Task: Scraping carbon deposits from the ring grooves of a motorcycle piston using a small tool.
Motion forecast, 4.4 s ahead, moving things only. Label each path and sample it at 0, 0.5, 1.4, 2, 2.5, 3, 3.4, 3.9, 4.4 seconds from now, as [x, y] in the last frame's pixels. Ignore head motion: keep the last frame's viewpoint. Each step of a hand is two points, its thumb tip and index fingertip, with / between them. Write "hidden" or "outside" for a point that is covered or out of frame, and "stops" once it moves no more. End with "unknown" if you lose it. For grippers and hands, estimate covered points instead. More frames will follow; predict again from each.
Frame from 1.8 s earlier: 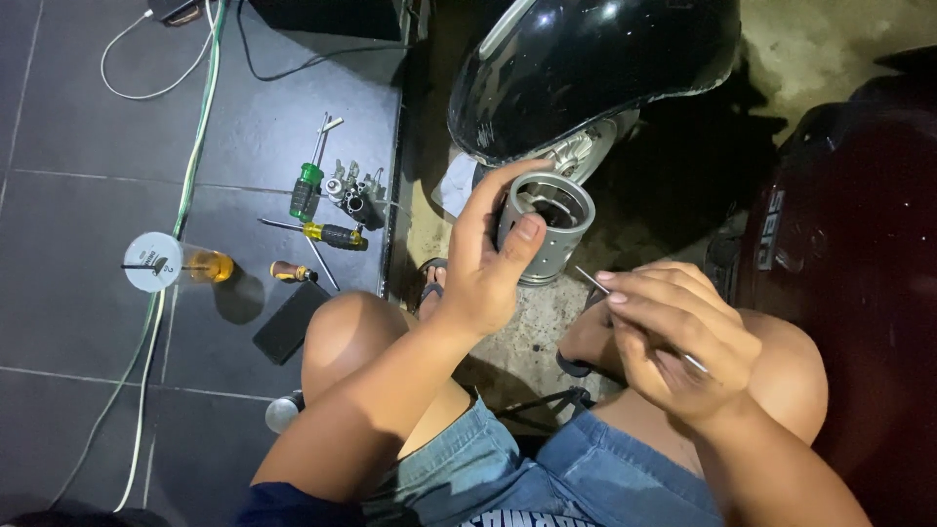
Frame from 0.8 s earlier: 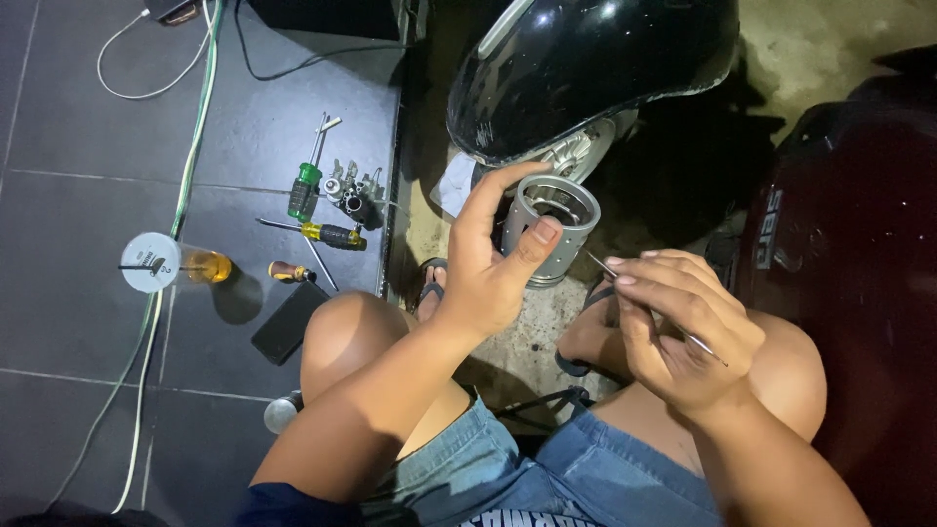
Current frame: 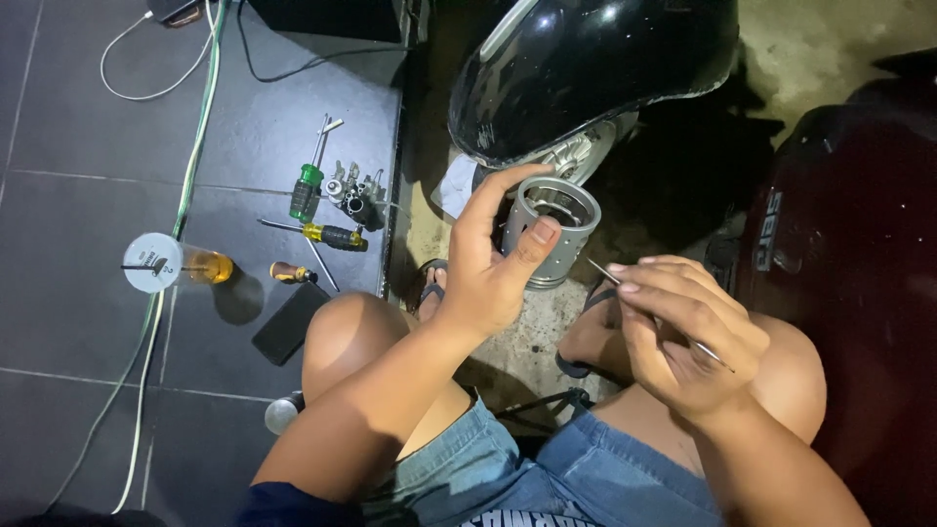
silver metal piston: [552, 230] [556, 237] [540, 227] [547, 231] [555, 237] [570, 239] [566, 240] stops
thin metal scraping tool: [659, 313] [669, 298] [628, 279] [608, 266] [606, 272] [598, 275] [599, 270] stops
left hand: [556, 216]/[550, 167] [536, 213]/[559, 182] [519, 202]/[541, 169] [529, 208]/[547, 175] [545, 211]/[560, 182] [573, 224]/[574, 181] [565, 220]/[567, 181] stops
right hand: [621, 292]/[617, 297] [635, 284]/[634, 281] [619, 286]/[608, 259] [609, 271]/[613, 270] [620, 275]/[609, 281] [613, 272]/[600, 273] [615, 278]/[608, 288] [622, 270]/[608, 271] [623, 274]/[614, 271]

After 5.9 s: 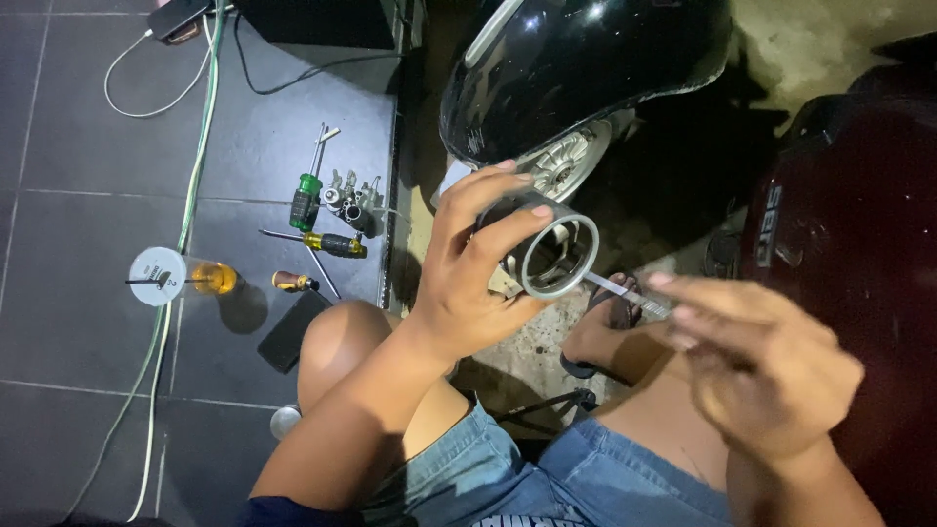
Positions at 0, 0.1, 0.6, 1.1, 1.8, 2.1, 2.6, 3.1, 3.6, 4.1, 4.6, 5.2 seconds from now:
silver metal piston: [545, 246] [551, 254] [555, 277] [578, 295] [577, 293] [575, 288] [577, 287] [582, 291] [584, 297] [576, 282] [573, 280] [572, 276]
thin metal scraping tool: [632, 297] [618, 327] [665, 317] hidden hidden hidden hidden hidden hidden hidden hidden hidden
left hand: [577, 273]/[540, 214] [580, 274]/[546, 221] [590, 298]/[566, 223] [588, 303]/[587, 248] [577, 293]/[600, 242] [584, 304]/[595, 240] [574, 317]/[599, 244] [583, 324]/[608, 252] [587, 332]/[612, 255] [590, 321]/[603, 243] [591, 319]/[597, 245] [587, 314]/[592, 243]
right hand: [648, 317]/[677, 322] [630, 349]/[641, 340] [669, 330]/[653, 311] [618, 330]/[584, 314] [607, 326]/[581, 309] [600, 320]/[582, 314] [581, 331]/[581, 319] [608, 311]/[584, 304] [628, 285]/[593, 292] [609, 289]/[584, 291] [598, 291]/[581, 290] [593, 299]/[578, 291]

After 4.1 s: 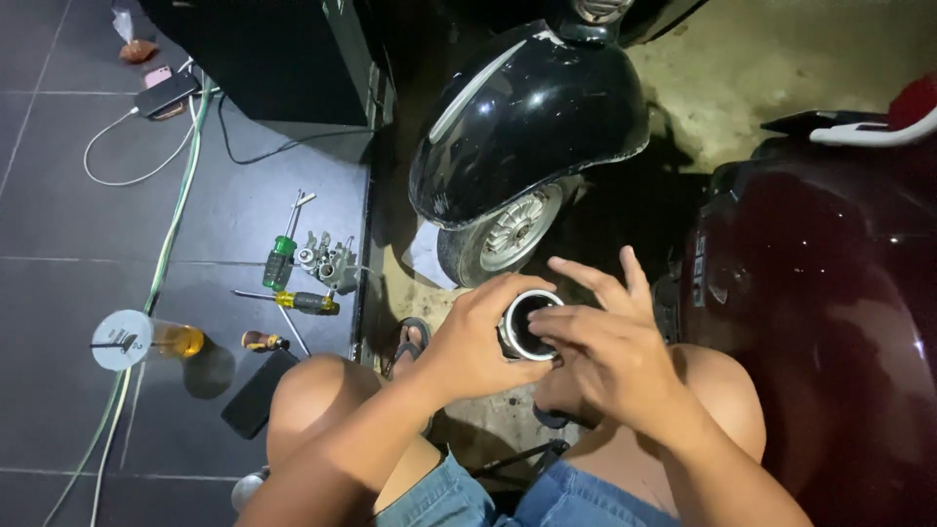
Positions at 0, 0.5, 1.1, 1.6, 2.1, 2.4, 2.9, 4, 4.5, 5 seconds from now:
right hand: [557, 328]/[535, 330] [548, 330]/[533, 329] [542, 336]/[530, 330] [547, 330]/[531, 325] [549, 338]/[530, 329] [536, 350]/[515, 343] [535, 349]/[518, 345] [543, 337]/[531, 331] [534, 343]/[524, 338] [541, 342]/[534, 348]

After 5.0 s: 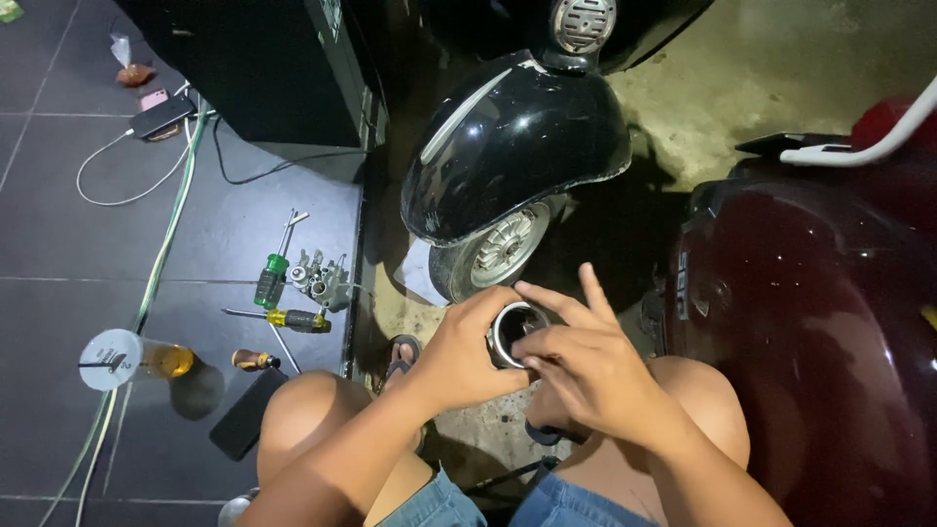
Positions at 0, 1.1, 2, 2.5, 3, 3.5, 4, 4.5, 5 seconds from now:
left hand: [529, 367]/[532, 308] [526, 366]/[527, 305] [528, 367]/[532, 307] [528, 364]/[532, 298] [528, 368]/[531, 306] [526, 367]/[531, 306] [525, 364]/[524, 310] [528, 369]/[520, 325] [534, 365]/[525, 304]
right hand: [529, 352]/[521, 358] [540, 340]/[520, 344] [539, 341]/[521, 336] [540, 333]/[528, 335] [530, 349]/[521, 345] [530, 350]/[522, 346] [531, 352]/[519, 353] [533, 353]/[524, 354] [539, 350]/[527, 356]

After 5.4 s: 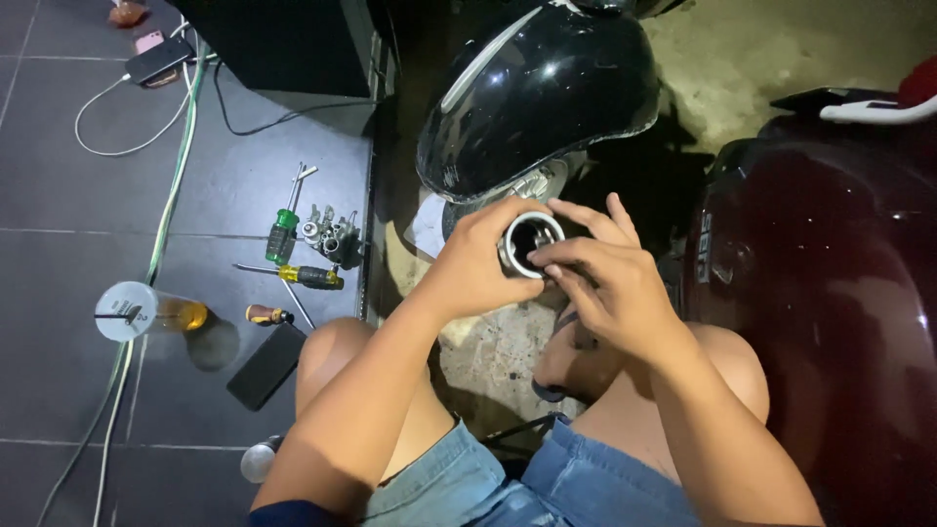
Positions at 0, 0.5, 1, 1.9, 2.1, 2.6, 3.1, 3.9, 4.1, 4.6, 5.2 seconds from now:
silver metal piston: [530, 244] [550, 253] [552, 254] [567, 259] [567, 262] [569, 272] [570, 284] [516, 454] [509, 435] [516, 427] [518, 422]
left hand: [538, 281]/[548, 217] [552, 288]/[572, 220] [551, 290]/[573, 224] [568, 299]/[591, 234] [565, 302]/[589, 240] [562, 308]/[591, 255] [578, 326]/[592, 262] [520, 481]/[530, 425] [519, 464]/[520, 407] [527, 453]/[532, 402] [525, 450]/[528, 396]
right hand: [551, 265]/[539, 266] [565, 265]/[553, 265] [569, 264]/[555, 264] [578, 272]/[569, 272] [575, 277]/[571, 280] [576, 281]/[574, 289] [590, 286]/[582, 285] [535, 472]/[525, 475] [529, 455]/[522, 456] [529, 438]/[521, 438] [525, 448]/[521, 448]

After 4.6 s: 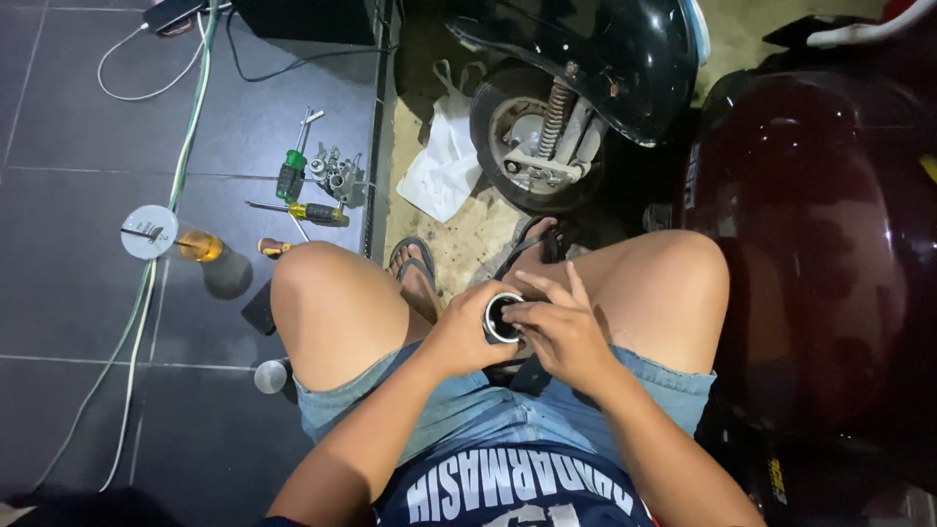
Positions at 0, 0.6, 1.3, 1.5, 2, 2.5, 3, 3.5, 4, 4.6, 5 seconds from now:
silver metal piston: [504, 318] [506, 316] [511, 316] [507, 316] [505, 315] [504, 315] [490, 200] [475, 229] [485, 229] [507, 149] [514, 174]
left hand: [513, 341]/[519, 295] [511, 341]/[516, 292] [517, 343]/[522, 292] [513, 344]/[518, 295] [510, 340]/[515, 290] [507, 343]/[516, 291] [500, 230]/[499, 173] [490, 253]/[488, 204] [492, 255]/[491, 201] [523, 186]/[523, 122] [525, 204]/[526, 154]
right hand: [513, 320]/[506, 320] [510, 330]/[507, 331] [515, 326]/[511, 329] [515, 324]/[511, 327] [511, 326]/[505, 327] [505, 335]/[500, 335] [494, 220]/[491, 223] [486, 237]/[484, 237] [492, 240]/[488, 240] [520, 158]/[512, 159] [515, 163]/[505, 168]

